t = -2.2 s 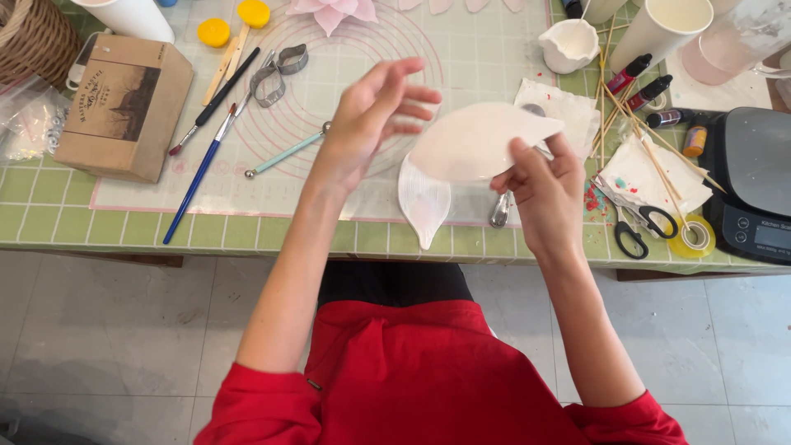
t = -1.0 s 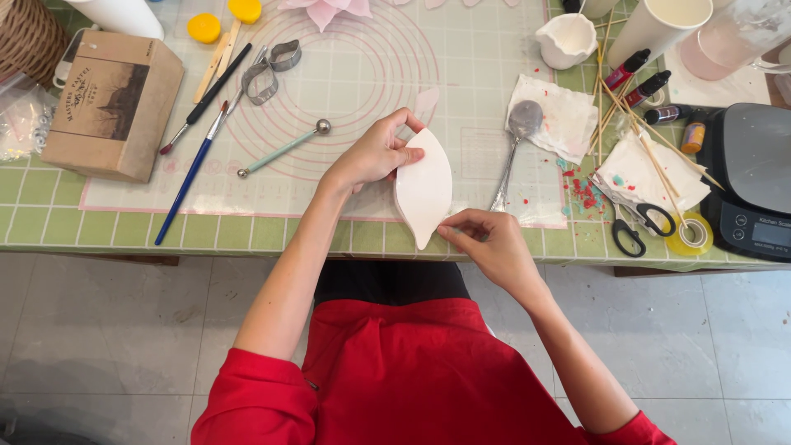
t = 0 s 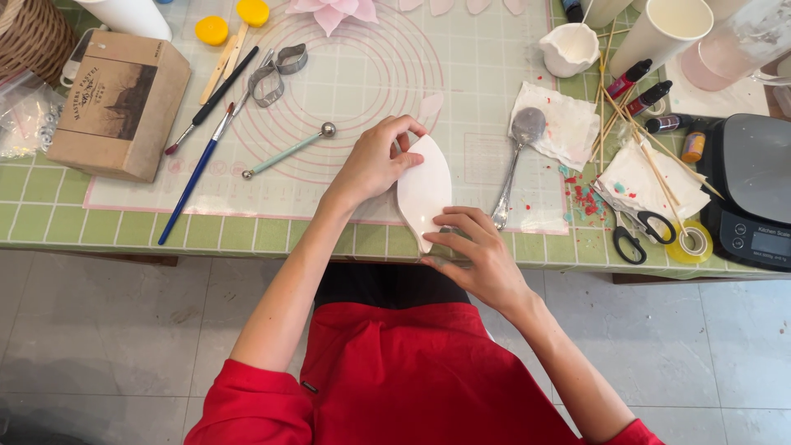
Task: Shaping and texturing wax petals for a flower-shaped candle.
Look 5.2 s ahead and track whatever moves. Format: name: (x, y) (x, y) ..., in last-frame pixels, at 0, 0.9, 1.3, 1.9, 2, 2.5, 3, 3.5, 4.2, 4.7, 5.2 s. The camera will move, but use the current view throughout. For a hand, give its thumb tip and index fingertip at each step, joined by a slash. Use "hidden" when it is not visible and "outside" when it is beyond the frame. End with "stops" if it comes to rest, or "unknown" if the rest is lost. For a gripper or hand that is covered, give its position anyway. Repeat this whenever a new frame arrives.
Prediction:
white leaf-shaped silicone veiner, smooth back: (424, 192) (421, 185) (420, 185) (424, 182) (423, 183) (423, 181) (427, 181) (424, 173) (426, 173) (426, 168) (427, 163)
white leaf-shaped silicone veiner, ridged face: hidden hidden hidden hidden hidden hidden hidden hidden (429, 219) (432, 215) (431, 202)
left hand: (422, 162)/(423, 139) (419, 248)/(415, 244) (416, 247)/(415, 244) (420, 245)/(424, 225) (416, 233)/(420, 226) (417, 230)/(422, 215) (409, 219)/(414, 220) (424, 223)/(420, 200) (409, 204)/(413, 202) (420, 213)/(427, 178) (415, 195)/(420, 189)
right hand: (428, 264)/(429, 240) (443, 246)/(434, 232) (448, 250)/(434, 233) (441, 238)/(437, 229) (441, 236)/(439, 226) (443, 227)/(439, 213) (445, 235)/(444, 207) (448, 221)/(439, 200) (446, 219)/(439, 190) (450, 212)/(438, 186) (446, 209)/(438, 179)

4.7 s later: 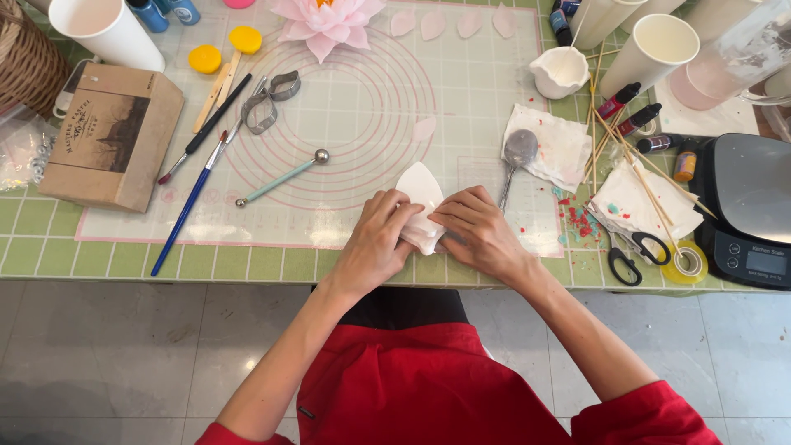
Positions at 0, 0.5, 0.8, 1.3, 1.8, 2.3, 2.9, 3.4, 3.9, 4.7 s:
white leaf-shaped silicone veiner, smooth back: (420, 199) (423, 194) (423, 194) (423, 195) (422, 197) (424, 197) (423, 196) (419, 214) (422, 194) (408, 177)
white leaf-shaped silicone veiner, ridged face: (426, 247) (426, 234) (423, 242) (423, 232) (422, 236) (425, 236) (423, 235) (418, 234) (414, 232) (411, 228)
left hand: (415, 244)/(421, 210) (409, 225)/(414, 219) (408, 236)/(416, 217) (415, 230)/(415, 217) (407, 236)/(416, 203) (421, 227)/(418, 218) (420, 245)/(420, 214) (419, 255)/(413, 248) (405, 177)/(404, 193) (391, 155)/(394, 163)
right hand: (445, 241)/(432, 216) (441, 238)/(432, 209) (440, 233)/(426, 211) (443, 240)/(425, 211) (439, 225)/(428, 210) (446, 239)/(429, 210) (440, 232)/(428, 215) (452, 253)/(441, 215) (433, 226)/(407, 236) (432, 225)/(418, 205)

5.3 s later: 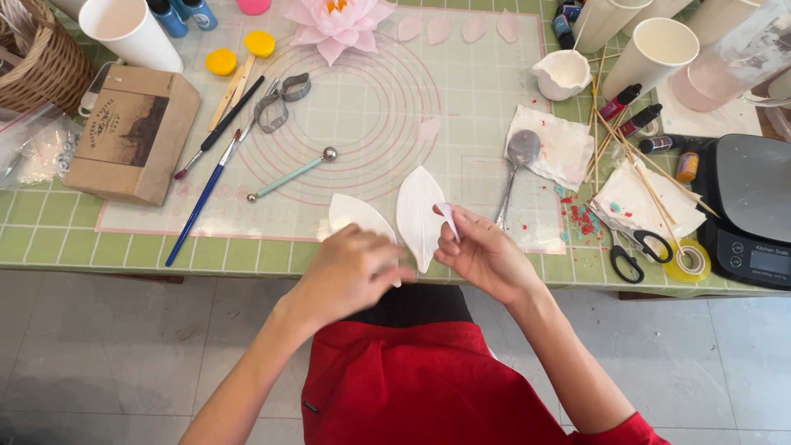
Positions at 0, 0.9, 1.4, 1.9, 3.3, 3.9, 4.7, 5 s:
pale pink wax petal: (447, 219) (463, 225) (461, 230) (473, 224) (488, 225) (489, 214) (494, 221) (496, 215)
teal ball tool with metal ends: (290, 177) (290, 177) (290, 177) (300, 172) (451, 226) (445, 223) (446, 218) (450, 230)
left hand: (409, 287)/(392, 273) (458, 217)/(452, 214) (448, 218)/(437, 199) (300, 177)/(295, 170) (450, 235)/(440, 233) (446, 232)/(434, 226) (445, 229)/(433, 227) (431, 238)/(438, 228)
right hand: (461, 215)/(436, 210) (477, 193)/(430, 183) (517, 176)/(435, 155) (536, 172)/(452, 151) (561, 177)/(471, 154) (565, 176)/(473, 151) (572, 175)/(480, 146) (580, 171)/(488, 139)

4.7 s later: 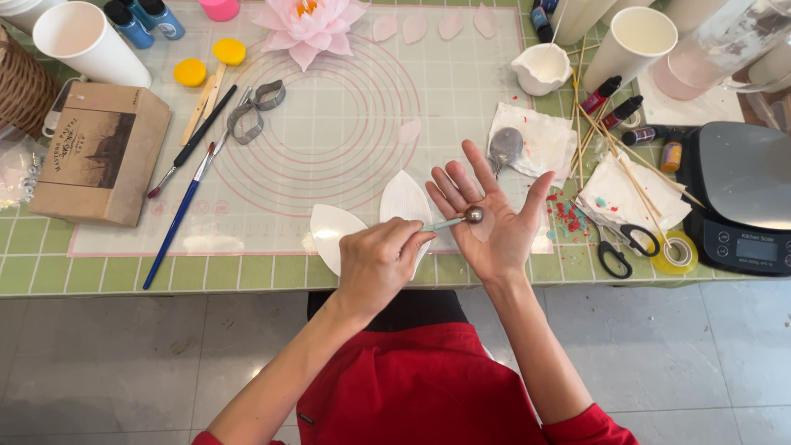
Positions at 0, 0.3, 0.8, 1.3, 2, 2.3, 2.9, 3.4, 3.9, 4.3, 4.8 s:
pale pink wax petal: (482, 224) (483, 218) (486, 220) (490, 219) (485, 219) (482, 215) (453, 224) (443, 230) (418, 204) (425, 219) (420, 218)
teal ball tool with metal ends: (430, 227) (435, 240) (436, 226) (452, 232) (449, 218) (385, 175) (251, 190) stops
left hand: (431, 235)/(419, 234) (418, 244)/(425, 235) (432, 234)/(419, 238) (448, 239)/(437, 236) (446, 225)/(429, 238) (376, 189)/(380, 195) (311, 174)/(302, 159) (439, 219)/(436, 205) (410, 195)/(409, 195) (416, 221)/(422, 200) (412, 220)/(420, 202)
right hand: (559, 174)/(464, 146) (566, 169)/(472, 139) (565, 174)/(464, 147) (572, 178)/(473, 146) (562, 175)/(463, 146) (555, 169)/(463, 141) (526, 175)/(440, 139) (515, 175)/(432, 140) (434, 203)/(411, 195) (436, 212)/(415, 221) (432, 210)/(409, 217)

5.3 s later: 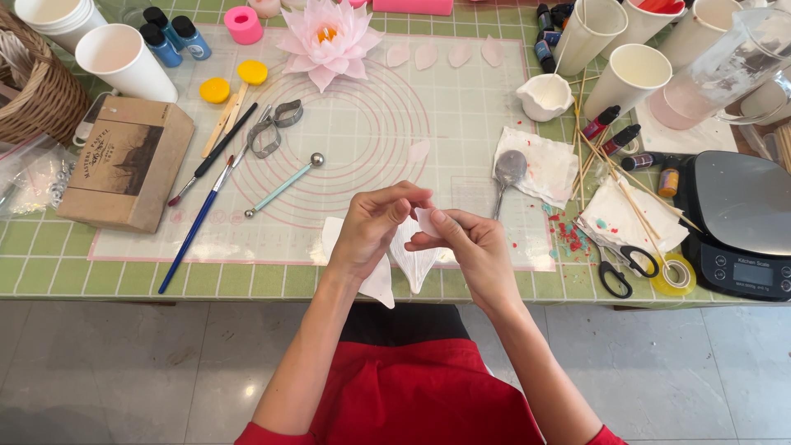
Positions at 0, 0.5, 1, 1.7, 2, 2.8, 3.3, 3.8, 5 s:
pale pink wax petal: (428, 221) (427, 224) (429, 225) (435, 218) (439, 218) (426, 206) (425, 80) (439, 85) (449, 87)
left hand: (408, 207)/(427, 199) (416, 216)/(425, 210) (416, 216)/(422, 208) (425, 216)/(430, 202) (422, 213)/(427, 206) (416, 191)/(418, 191) (423, 56)/(420, 62) (440, 70)/(439, 70) (432, 86)/(431, 83)
right hand: (439, 215)/(418, 220) (439, 217)/(418, 223) (438, 219)/(419, 223) (440, 215)/(430, 209) (432, 222)/(428, 209) (435, 218)/(427, 195) (444, 219)/(437, 199) (438, 225)/(428, 209) (468, 219)/(458, 208)

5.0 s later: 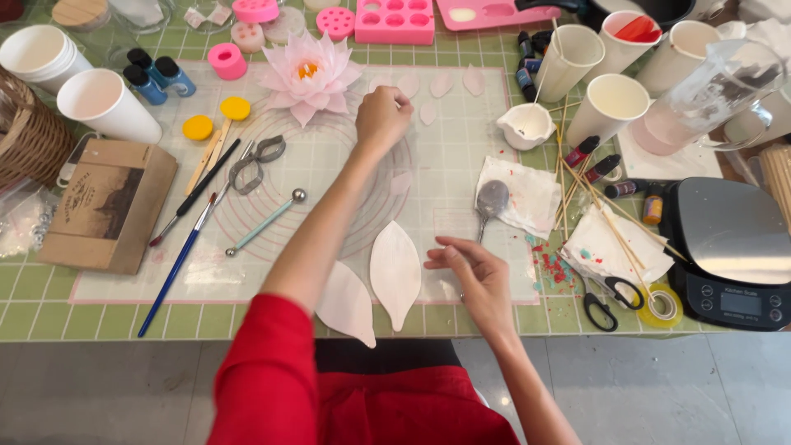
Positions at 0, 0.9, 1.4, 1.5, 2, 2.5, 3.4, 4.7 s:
pale pink wax petal: (428, 112) (450, 211) (448, 237) (449, 240) (450, 232) (464, 232) (464, 238) (446, 230)
teal ball tool with metal ends: (266, 224) (266, 224) (260, 226) (266, 222) (400, 263) (413, 259) (417, 269) (264, 219)
left hand: (410, 112)/(409, 109) (455, 227)/(443, 213) (260, 228)/(253, 229) (268, 225)/(262, 227) (403, 270)/(391, 271) (414, 263)/(405, 262) (423, 272)/(407, 272) (270, 218)/(259, 217)
right hand: (450, 252)/(439, 241) (511, 202)/(462, 162) (502, 205)/(439, 179) (501, 206)/(438, 181) (503, 207)/(440, 182) (529, 199)/(461, 172) (519, 204)/(453, 186) (445, 247)/(442, 176)

